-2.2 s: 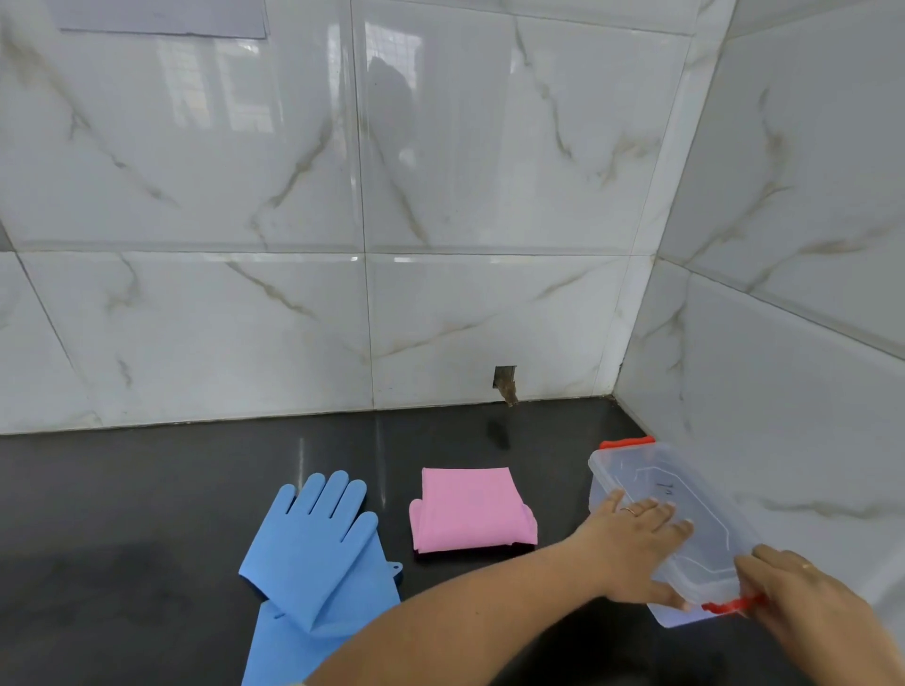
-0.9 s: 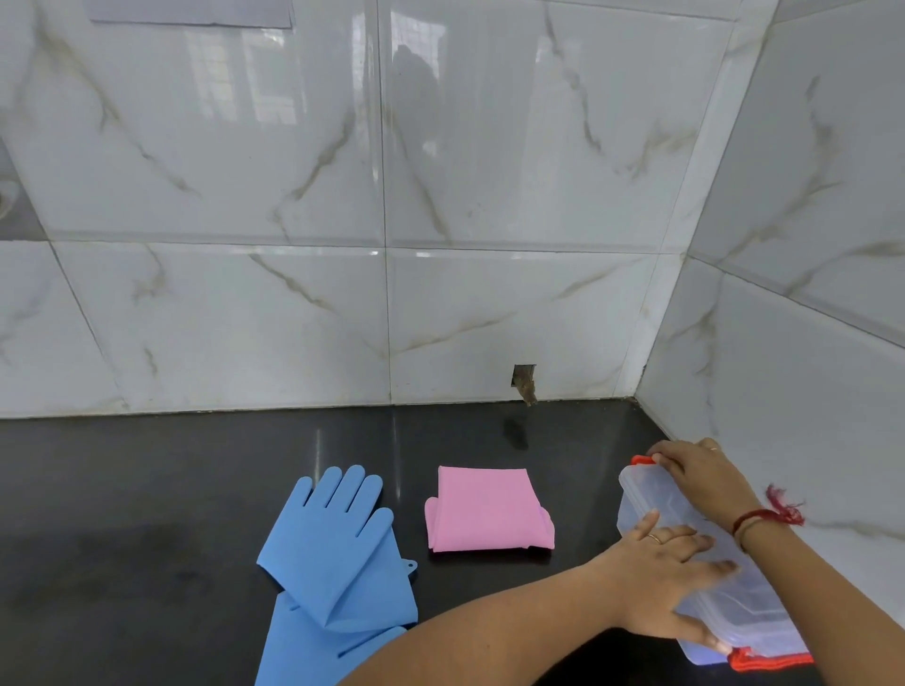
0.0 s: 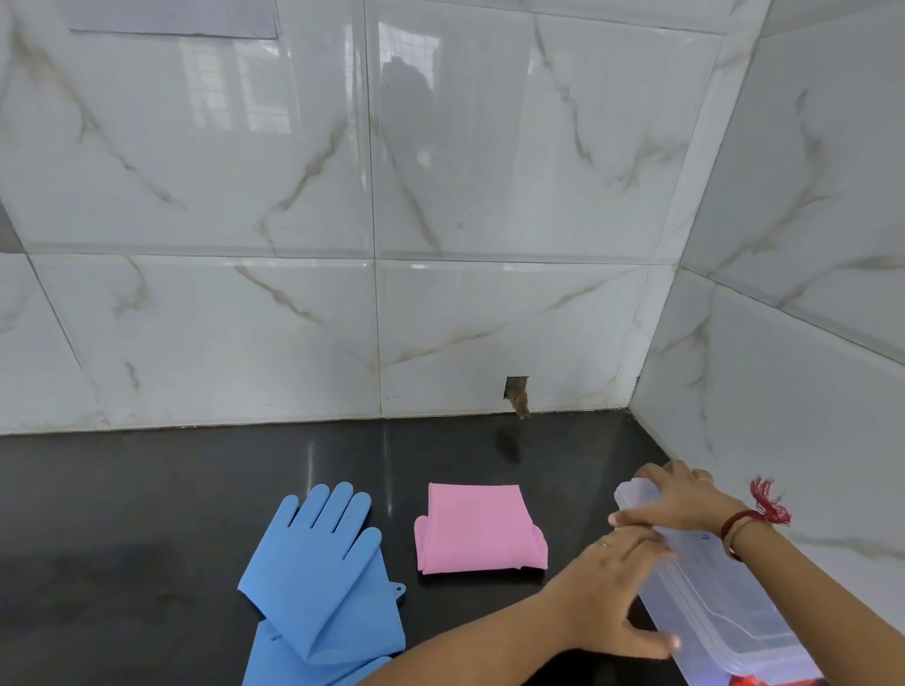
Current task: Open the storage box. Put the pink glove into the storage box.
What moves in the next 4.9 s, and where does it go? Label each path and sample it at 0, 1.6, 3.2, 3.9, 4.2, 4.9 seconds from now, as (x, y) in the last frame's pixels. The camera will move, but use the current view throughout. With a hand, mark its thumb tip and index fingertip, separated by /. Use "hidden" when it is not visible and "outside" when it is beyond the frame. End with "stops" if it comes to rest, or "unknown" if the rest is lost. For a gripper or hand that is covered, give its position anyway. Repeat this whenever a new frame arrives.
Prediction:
clear plastic box lid: (721, 580) (750, 577) (750, 665) stops
clear storage box with red latches: (707, 601) (703, 578) (677, 522) stops
folded pink rubber glove: (479, 529) (479, 529) hidden (486, 545) (495, 553) (660, 438)
left hand: (673, 626)/(674, 549) (617, 476)/(600, 493) unknown
right hand: (611, 514)/(636, 479) (631, 484)/(674, 461) unknown

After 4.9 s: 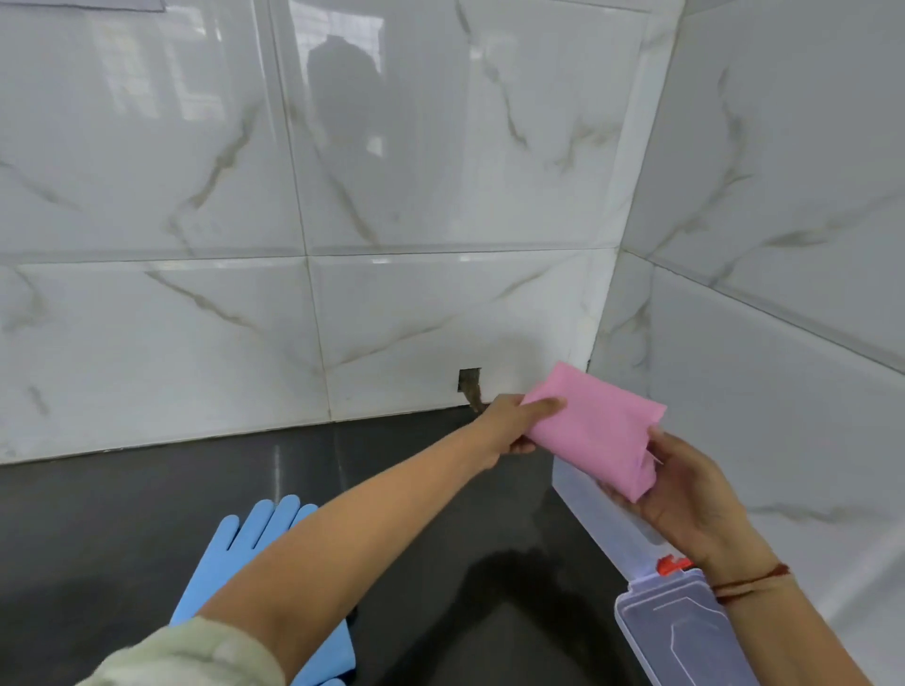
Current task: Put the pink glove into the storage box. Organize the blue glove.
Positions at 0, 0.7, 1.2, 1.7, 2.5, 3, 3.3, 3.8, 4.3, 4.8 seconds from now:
folded pink rubber glove: (597, 427) (626, 493) (609, 501) (617, 508) stops
blue rubber glove: (240, 559) (240, 559) (240, 559) (265, 607) (224, 529) (341, 487) (422, 565) (427, 612) (411, 636) (411, 636)
blue rubber glove: (325, 679) (325, 679) (325, 679) (325, 679) (325, 679) (325, 679) (325, 679) (325, 679) (325, 679) outside
left hand: (562, 398)/(554, 409) (601, 461)/(592, 450) (571, 446)/(569, 436) (314, 604)/(264, 546) (226, 464)/(255, 474) (289, 419)/(337, 414) (386, 466)/(421, 466) (403, 567)/(410, 553) (288, 642)/(247, 588) outside
right hand: (642, 432)/(618, 421) (651, 496)/(646, 489) (641, 471)/(642, 461) (381, 580)/(381, 546) outside/(237, 629) (411, 533)/(428, 503) (454, 553)/(452, 534) outside/(466, 659) outside outside

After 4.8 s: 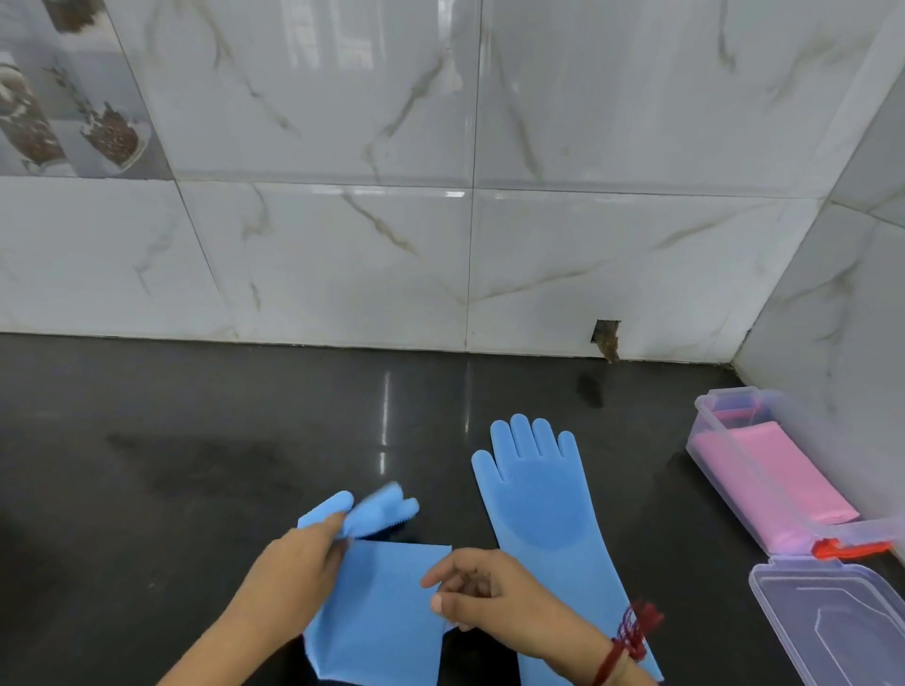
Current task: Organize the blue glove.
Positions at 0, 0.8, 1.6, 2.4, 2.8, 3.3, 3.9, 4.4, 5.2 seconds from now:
blue rubber glove: (554, 530) hidden (489, 452) (535, 521) (565, 565) (551, 526) (546, 531) (548, 527) (546, 464)
blue rubber glove: (375, 587) (602, 511) (557, 513) (568, 522) (557, 491) (556, 471) (553, 483) (551, 480) (550, 439)
left hand: (343, 524)/(346, 522) (511, 430)/(518, 448) (498, 459)/(503, 447) (502, 584)/(525, 580) (512, 661)/(529, 578) (511, 520)/(485, 552) (511, 520)/(494, 492) (509, 542)/(521, 500) (529, 452)/(500, 435)
right hand: (429, 599)/(423, 586) (602, 447)/(583, 422) (563, 480)/(553, 463) (638, 594)/(579, 581) (607, 558)/(604, 571) (597, 514)/(615, 545) (584, 535)/(595, 490) (583, 587)/(569, 502) (591, 456)/(598, 436)

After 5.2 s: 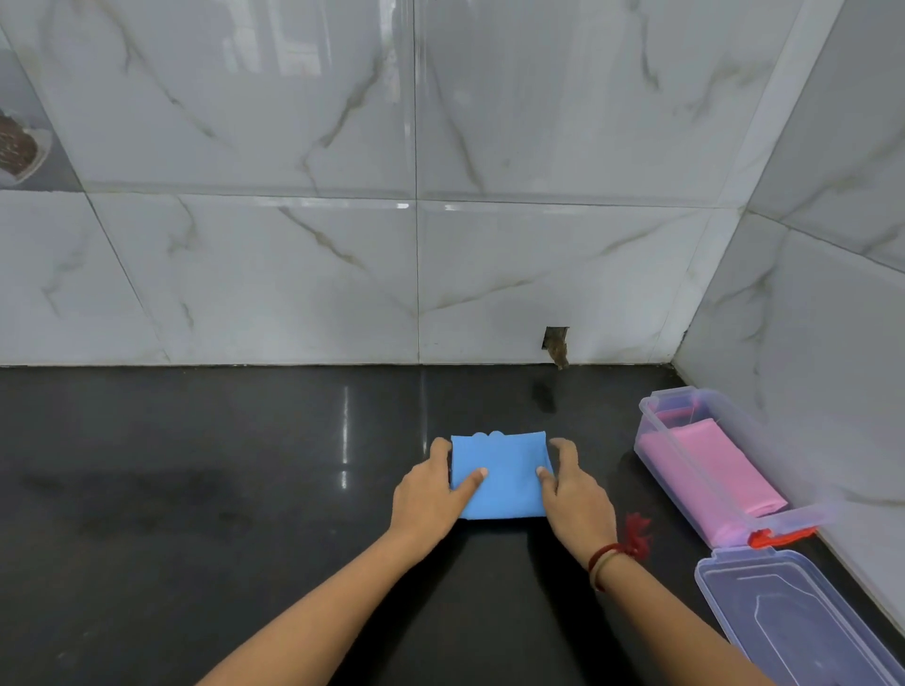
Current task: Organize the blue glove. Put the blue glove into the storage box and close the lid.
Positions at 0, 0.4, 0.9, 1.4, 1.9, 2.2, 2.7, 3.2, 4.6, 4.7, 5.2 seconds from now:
clear plastic box lid: (795, 622) (795, 622) (795, 622) (795, 622) (795, 622) (795, 622) (795, 622) (795, 622) (779, 629) (718, 558) (740, 454)
blue rubber glove: (499, 478) (512, 479) (526, 479) (546, 500) (721, 454) (728, 445) (721, 465) (727, 476) (726, 458) stops
blue rubber glove: (495, 460) (496, 451) (504, 465) (553, 470) (740, 436) (743, 434) (729, 459) (734, 470) (732, 453) stops
left hand: (482, 465)/(453, 450) (518, 518)/(500, 453) (509, 519)/(491, 496) (537, 488)/(485, 434) (694, 405)/(683, 404) (708, 393)/(699, 392) (699, 411)/(687, 411) (732, 428)/(733, 413) (722, 542)/(683, 523) (722, 494)/(675, 475) (661, 390)/(662, 376)
right hand: (544, 465)/(550, 444) (542, 472)/(534, 456) (560, 460)/(511, 522) (559, 491)/(556, 469) (758, 455)/(752, 420) (780, 432)/(771, 434) (756, 449)/(745, 450) (742, 447)/(753, 431) (731, 587)/(726, 599) (729, 571)/(727, 550) (795, 425)/(792, 412)

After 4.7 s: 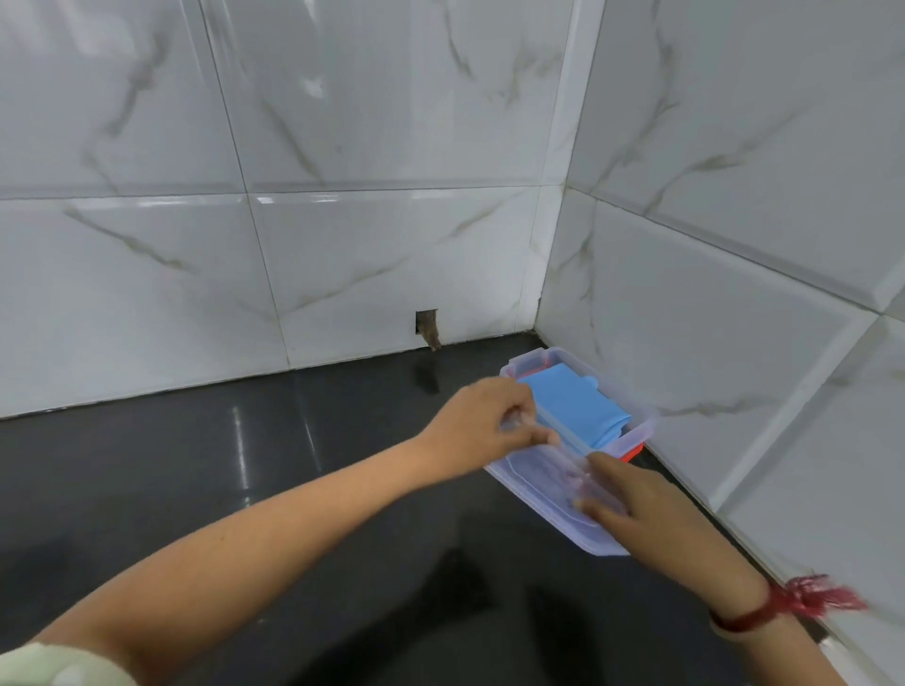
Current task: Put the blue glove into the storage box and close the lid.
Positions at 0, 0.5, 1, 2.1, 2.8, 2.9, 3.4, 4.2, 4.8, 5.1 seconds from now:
clear plastic box lid: (561, 488) (580, 397) (572, 401) (572, 403) (567, 406) (568, 406) (577, 407) (571, 399) stops
left hand: (557, 432)/(521, 425) (514, 354)/(515, 340) (513, 357)/(509, 356) (522, 364)/(501, 372) (530, 366)/(528, 355) (530, 365)/(527, 354) (556, 373)/(558, 356) (585, 470)/(576, 435) (581, 469)/(588, 429) (604, 476)/(585, 438)
right hand: (573, 496)/(572, 479) (615, 363)/(613, 353) (616, 365)/(619, 375) (618, 379)/(614, 391) (619, 387)/(619, 398) (618, 385)/(619, 397) (616, 385)/(617, 403) (652, 409)/(649, 425) (634, 422)/(629, 442) (661, 418)/(633, 432)

